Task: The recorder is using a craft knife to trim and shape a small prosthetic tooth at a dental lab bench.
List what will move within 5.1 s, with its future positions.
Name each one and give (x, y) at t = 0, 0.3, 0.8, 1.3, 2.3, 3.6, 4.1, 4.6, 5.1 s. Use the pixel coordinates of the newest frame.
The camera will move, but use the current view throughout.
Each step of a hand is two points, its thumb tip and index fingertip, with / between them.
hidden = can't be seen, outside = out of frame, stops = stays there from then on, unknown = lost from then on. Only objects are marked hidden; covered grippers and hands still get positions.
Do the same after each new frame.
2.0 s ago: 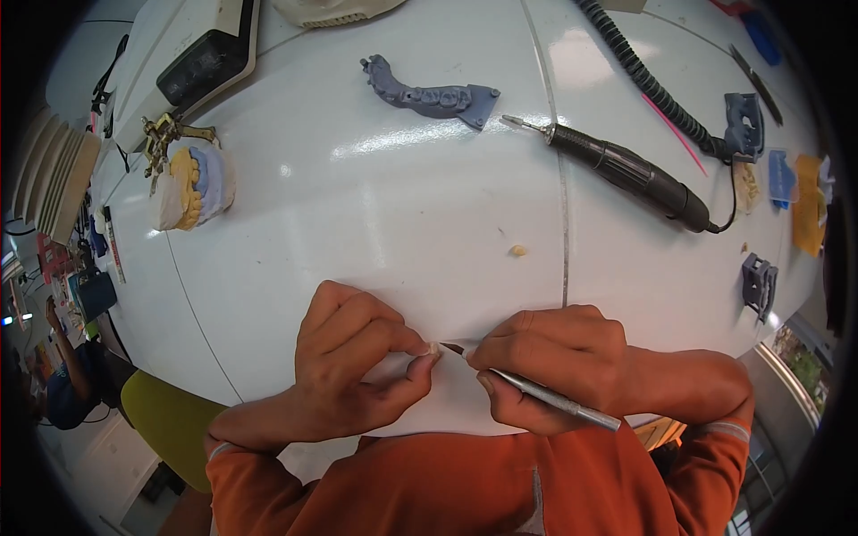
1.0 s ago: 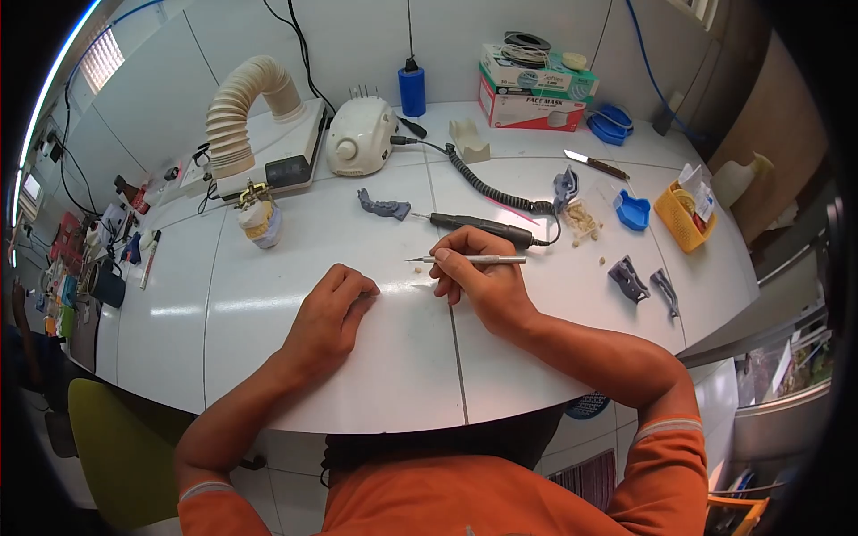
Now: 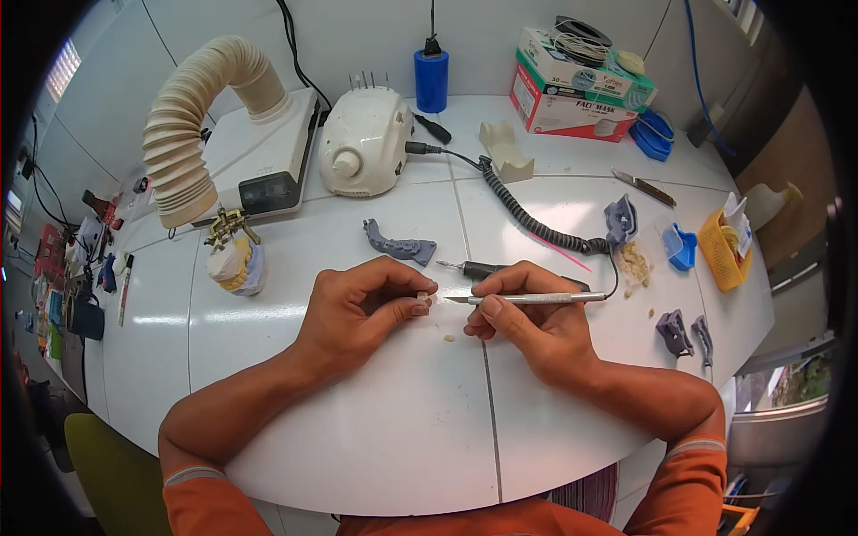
small prosthetic tooth: (424, 297) (431, 307) (432, 317) stops
left hand: (414, 305)/(422, 293) (415, 319)/(422, 305) (424, 326)/(423, 310) (423, 323)/(422, 308) (423, 329)/(425, 317) (420, 331)/(425, 321) stops
right hand: (484, 306)/(475, 295) (478, 313)/(469, 295) (483, 329)/(464, 306) (484, 319)/(468, 312) (474, 327)/(459, 319) (466, 325)/(458, 317) (466, 320)/(458, 314) (465, 321)/(458, 315) (464, 326)/(458, 320)

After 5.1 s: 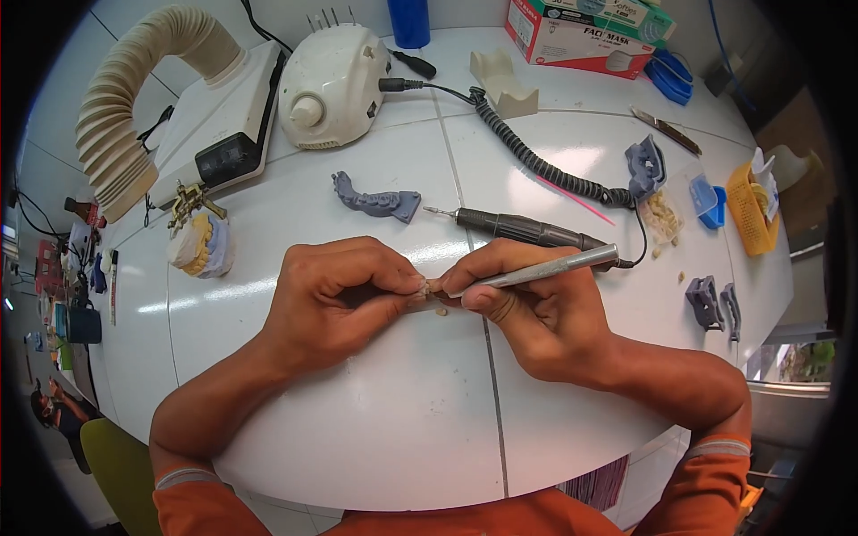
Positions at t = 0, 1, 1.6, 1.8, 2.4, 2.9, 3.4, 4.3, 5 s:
silver craft knife: (526, 275) (524, 274) (522, 273) (523, 272) (521, 269) (520, 268) (521, 272) (517, 250) (511, 320)
small prosthetic tooth: (424, 288) (425, 287) (424, 287) (423, 286) (425, 288) (426, 288) (423, 288) (411, 276) (372, 378)
left hand: (407, 301)/(411, 292) (401, 301)/(409, 292) (405, 299)/(411, 292) (405, 300)/(411, 293) (403, 300)/(410, 293) (401, 300)/(410, 294) (401, 298)/(409, 292) (403, 293)/(395, 281) (369, 397)/(359, 390)
right hand: (459, 297)/(452, 288) (456, 296)/(452, 287) (458, 293)/(450, 284) (458, 291)/(450, 283) (465, 291)/(451, 283) (457, 291)/(452, 284) (459, 288)/(454, 286) (471, 261)/(451, 264) (452, 352)/(450, 343)

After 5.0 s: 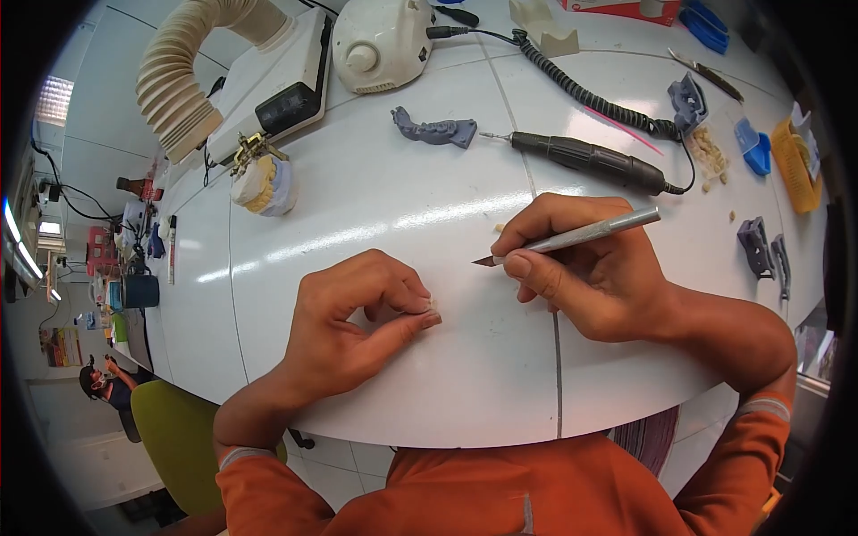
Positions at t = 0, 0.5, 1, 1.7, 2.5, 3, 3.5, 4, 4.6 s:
silver craft knife: (568, 239) (562, 272) (541, 328) (538, 330) (539, 338) stops
small prosthetic tooth: (432, 307) (442, 307) (444, 314) stops
left hand: (427, 327)/(419, 318) (430, 321)/(430, 314) (432, 325)/(434, 316) stops
right hand: (511, 269)/(509, 262) (513, 287)/(508, 275) (504, 329)/(491, 308) (498, 331)/(496, 309) (502, 334)/(499, 316) (506, 331)/(486, 316) (500, 336)/(500, 318) (506, 329)/(486, 314) (504, 332)/(488, 316)

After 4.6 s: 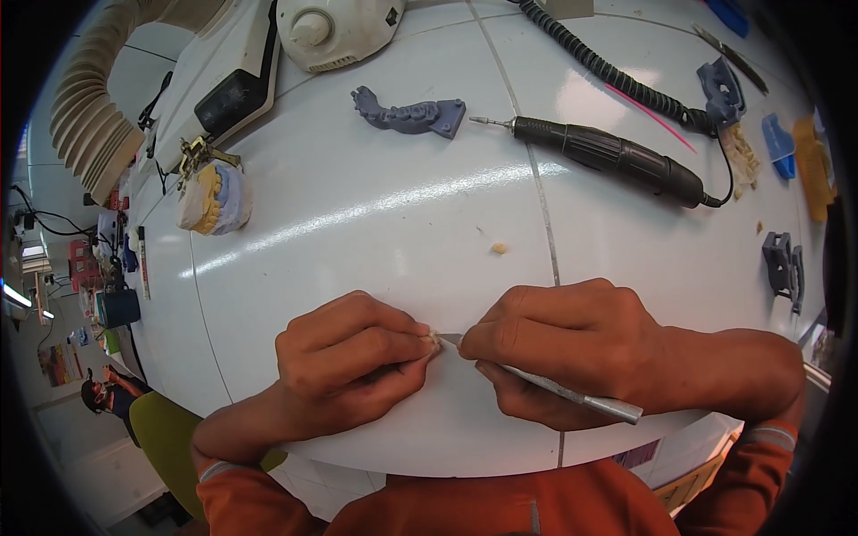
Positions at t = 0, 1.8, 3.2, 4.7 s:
silver craft knife: (540, 382) (540, 379) (551, 239) (504, 309)
small prosthetic tooth: (434, 339) (435, 339) (380, 269) (408, 291)
left hand: (419, 353)/(423, 347) (421, 353)/(421, 347) (380, 279)/(374, 252) (406, 308)/(403, 280)
right hand: (503, 362)/(483, 353) (497, 370)/(496, 355) (502, 262)/(482, 250) (504, 314)/(467, 288)

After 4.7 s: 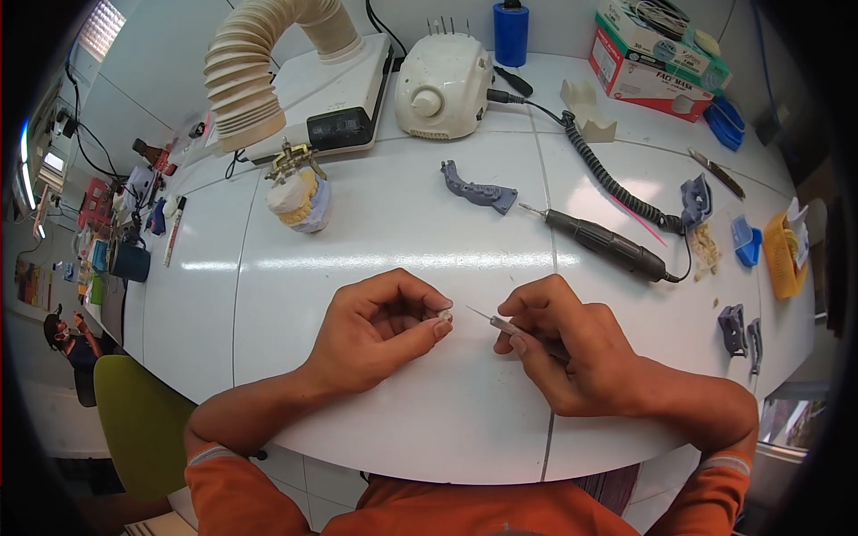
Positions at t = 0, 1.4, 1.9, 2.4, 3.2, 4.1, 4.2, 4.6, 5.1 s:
silver craft knife: (520, 335) (512, 361) (512, 359) (512, 359) (508, 358) (508, 359) (508, 359) (507, 360) (510, 349)
small prosthetic tooth: (445, 316) (449, 325) (447, 319) (444, 320) (445, 323) (442, 326) (442, 326) (442, 328) (446, 334)
left hand: (441, 329)/(442, 308) (449, 337)/(448, 320) (443, 331)/(441, 318) (441, 335)/(442, 319) (441, 335)/(440, 323) (437, 336)/(435, 325) (437, 336)/(434, 326) (438, 338)/(438, 326) (441, 342)/(437, 333)
right hand: (518, 340)/(498, 314) (500, 368)/(480, 327) (493, 359)/(479, 325) (494, 361)/(481, 331) (492, 359)/(481, 329) (497, 362)/(480, 331) (497, 363)/(481, 333) (492, 364)/(481, 337) (492, 355)/(485, 329)

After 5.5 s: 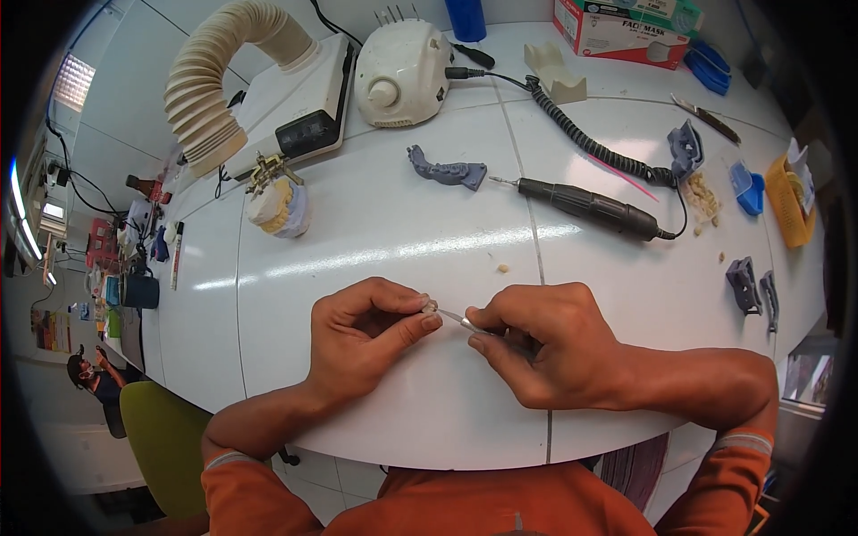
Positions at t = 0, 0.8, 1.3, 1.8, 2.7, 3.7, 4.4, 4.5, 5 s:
silver craft knife: (499, 339) (501, 339) (537, 290) (538, 343) (525, 363) (525, 366) (527, 365) (528, 363) (533, 371)
small prosthetic tooth: (430, 308) (431, 310) (433, 309) (443, 339) (448, 346) stops
left hand: (429, 323)/(421, 312) (429, 326)/(424, 312) (430, 325)/(428, 309) (440, 355)/(434, 333) (445, 361)/(434, 347) (442, 359)/(434, 349) (441, 359)/(430, 350) stops
right hand: (486, 343)/(485, 326) (487, 342)/(485, 326) (527, 288)/(503, 267) (507, 348)/(481, 316) (492, 360)/(473, 341) (496, 356)/(475, 340) (498, 359)/(476, 342) (498, 358)/(476, 340) (508, 360)/(480, 343)

